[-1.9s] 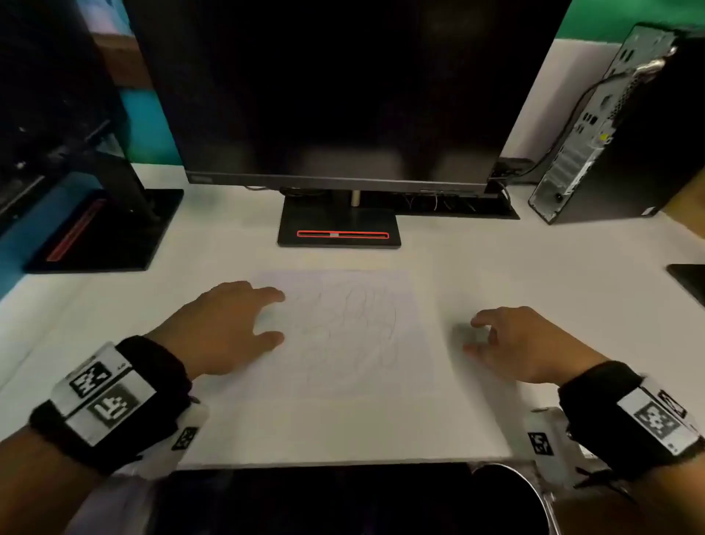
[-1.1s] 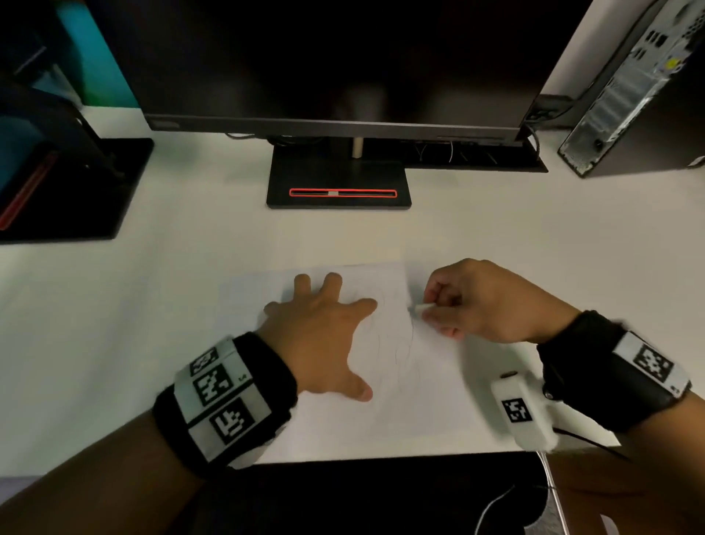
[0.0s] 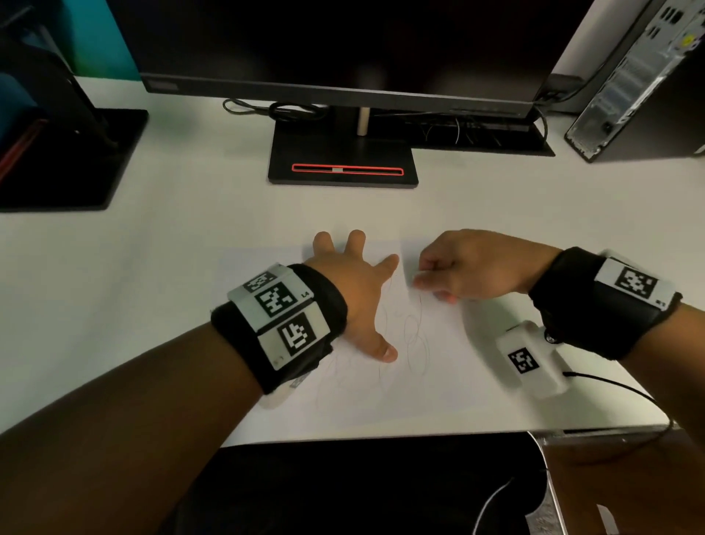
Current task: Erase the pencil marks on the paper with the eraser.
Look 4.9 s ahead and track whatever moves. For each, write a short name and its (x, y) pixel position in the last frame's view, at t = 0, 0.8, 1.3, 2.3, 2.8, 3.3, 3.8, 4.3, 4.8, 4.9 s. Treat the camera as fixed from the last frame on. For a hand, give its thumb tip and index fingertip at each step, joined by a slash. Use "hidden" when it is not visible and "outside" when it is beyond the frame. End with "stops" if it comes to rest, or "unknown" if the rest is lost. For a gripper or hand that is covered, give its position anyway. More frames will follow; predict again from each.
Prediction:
small white eraser: (420, 275) (415, 261) (419, 263) (411, 291) (419, 274) (423, 284) (405, 282) (412, 266) (423, 274) (415, 289)
left hand: (393, 356)/(392, 256) (392, 356)/(391, 256) (392, 356)/(394, 262) (393, 356)/(395, 264) (392, 356)/(397, 263) (392, 364)/(399, 271) (390, 367)/(396, 272) stops
right hand: (414, 278)/(441, 292) (407, 263)/(436, 279) (411, 264)/(446, 280) (406, 292)/(442, 300) (412, 278)/(446, 291) (416, 285)/(451, 296) (402, 283)/(435, 295) (406, 270)/(437, 282) (415, 280)/(444, 292) (413, 293)/(443, 303)

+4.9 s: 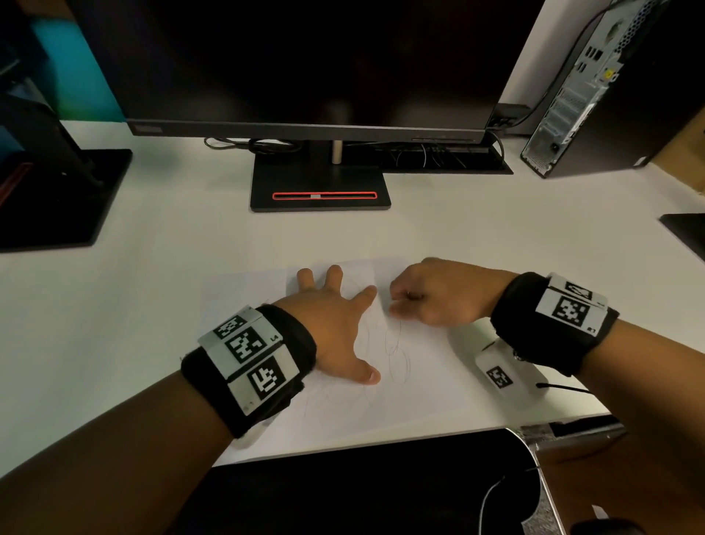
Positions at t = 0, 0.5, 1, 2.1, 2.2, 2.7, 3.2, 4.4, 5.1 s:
small white eraser: (393, 302) (398, 291) (403, 302) (397, 320) (395, 305) (390, 312) (387, 323) (393, 312) (384, 326)
left hand: (375, 378)/(371, 287) (375, 391)/(372, 291) (375, 396)/(372, 292) (376, 397)/(373, 292) (377, 397)/(372, 291) (376, 398)/(372, 292) (376, 397)/(373, 292) (379, 409)/(372, 293) (378, 409)/(371, 293)
right hand: (392, 306)/(420, 313) (391, 297)/(420, 307) (398, 308)/(430, 315) (391, 323)/(424, 326) (389, 311)/(420, 317) (385, 314)/(417, 318) (381, 323)/(414, 324) (387, 318)/(418, 324) (381, 330)/(412, 336)

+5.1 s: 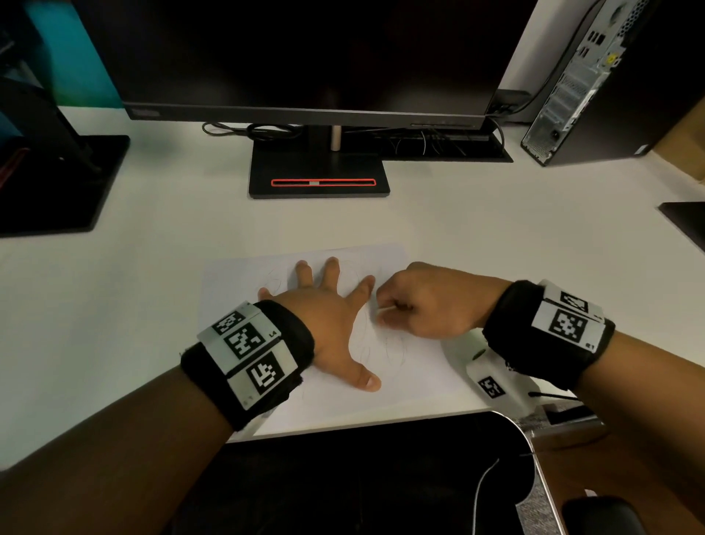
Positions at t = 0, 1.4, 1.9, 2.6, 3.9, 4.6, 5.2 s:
small white eraser: (381, 310) (393, 315) (398, 309) (398, 342) (402, 328) (384, 340) (381, 344)
left hand: (375, 391)/(369, 279) (375, 390)/(369, 278) (375, 391)/(369, 278) (375, 390)/(369, 278) (376, 389)/(371, 277) (372, 403)/(377, 295) (371, 403)/(377, 295)
right hand: (378, 315)/(409, 320) (388, 320)/(420, 324) (391, 314)/(424, 320) (391, 346)/(427, 346) (394, 333)/(427, 338) (379, 341)/(416, 345) (376, 344)/(410, 349)

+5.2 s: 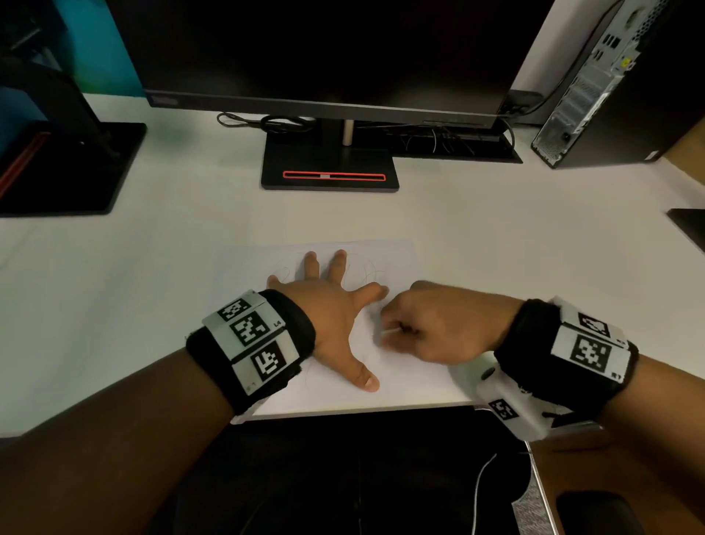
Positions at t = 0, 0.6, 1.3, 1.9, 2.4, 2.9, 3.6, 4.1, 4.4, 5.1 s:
small white eraser: (386, 333) (388, 335) (392, 359) (388, 361) (400, 345) (400, 353) (395, 345) (388, 369) (387, 367) (396, 354)
left hand: (374, 390)/(383, 287) (373, 390)/(383, 287) (373, 391)/(384, 287) (373, 391)/(384, 287) (373, 392)/(383, 287) (350, 399)/(381, 286) stops
right hand: (381, 333)/(414, 339) (382, 337)/(418, 343) (387, 359)/(422, 361) (380, 359)/(416, 364) (392, 349)/(427, 355) (392, 352)/(429, 360) (389, 347)/(423, 359) (380, 367)/(415, 382) (379, 365)/(415, 382) (383, 355)/(417, 379)

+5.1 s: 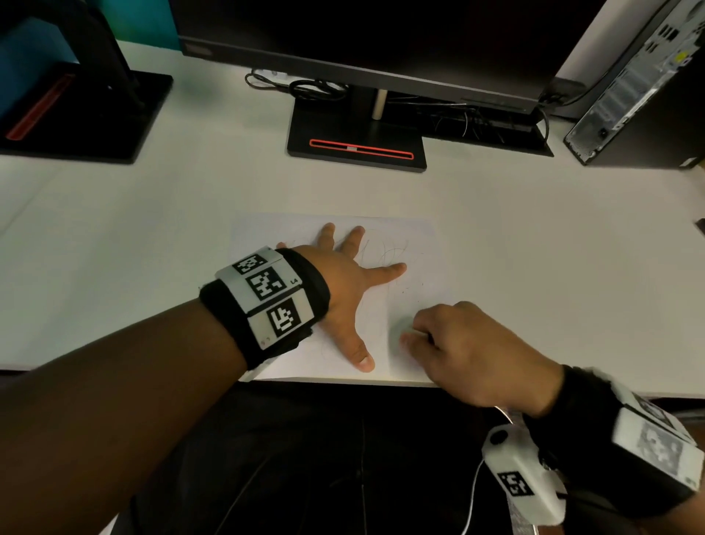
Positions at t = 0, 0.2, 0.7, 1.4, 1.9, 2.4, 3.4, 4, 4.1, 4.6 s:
small white eraser: (414, 331) (405, 337) (390, 349) (403, 317) (383, 343) (385, 323) (377, 320) (383, 319) (400, 298) (385, 344)
left hand: (367, 372)/(400, 264) (366, 373)/(399, 265) (366, 372)/(399, 264) (365, 373)/(399, 264) (365, 374)/(399, 264) (366, 374)/(399, 263) (367, 373)/(399, 264) (365, 374)/(399, 265) (364, 374)/(398, 265) (335, 378)/(391, 260)
right hand: (401, 331)/(434, 357) (397, 337)/(430, 362) (380, 348)/(411, 373) (392, 318)/(424, 344) (373, 343)/(403, 368) (376, 325)/(406, 352) (373, 318)/(404, 343) (378, 319)/(410, 343) (391, 300)/(423, 324) (377, 327)/(377, 352)

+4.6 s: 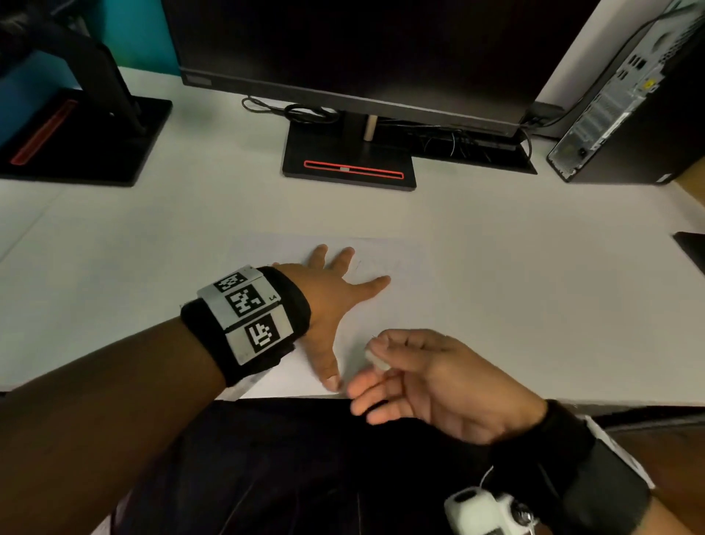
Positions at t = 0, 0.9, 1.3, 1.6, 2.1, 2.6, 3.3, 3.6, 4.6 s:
small white eraser: (377, 360) (474, 273) (492, 252) (389, 294) (397, 294) (422, 300) (420, 290) (417, 287) (395, 310)
left hand: (330, 393)/(383, 277) (319, 393)/(357, 264) (322, 399)/(349, 268) (324, 398)/(351, 268) (324, 399)/(350, 269) (375, 359)/(370, 260) stops
right hand: (369, 343)/(369, 367) (472, 266)/(466, 278) (488, 247)/(481, 256) (388, 285)/(360, 314) (396, 280)/(380, 305) (415, 303)/(437, 325) (412, 294)/(435, 314) (411, 290)/(433, 310) (391, 310)/(421, 326)

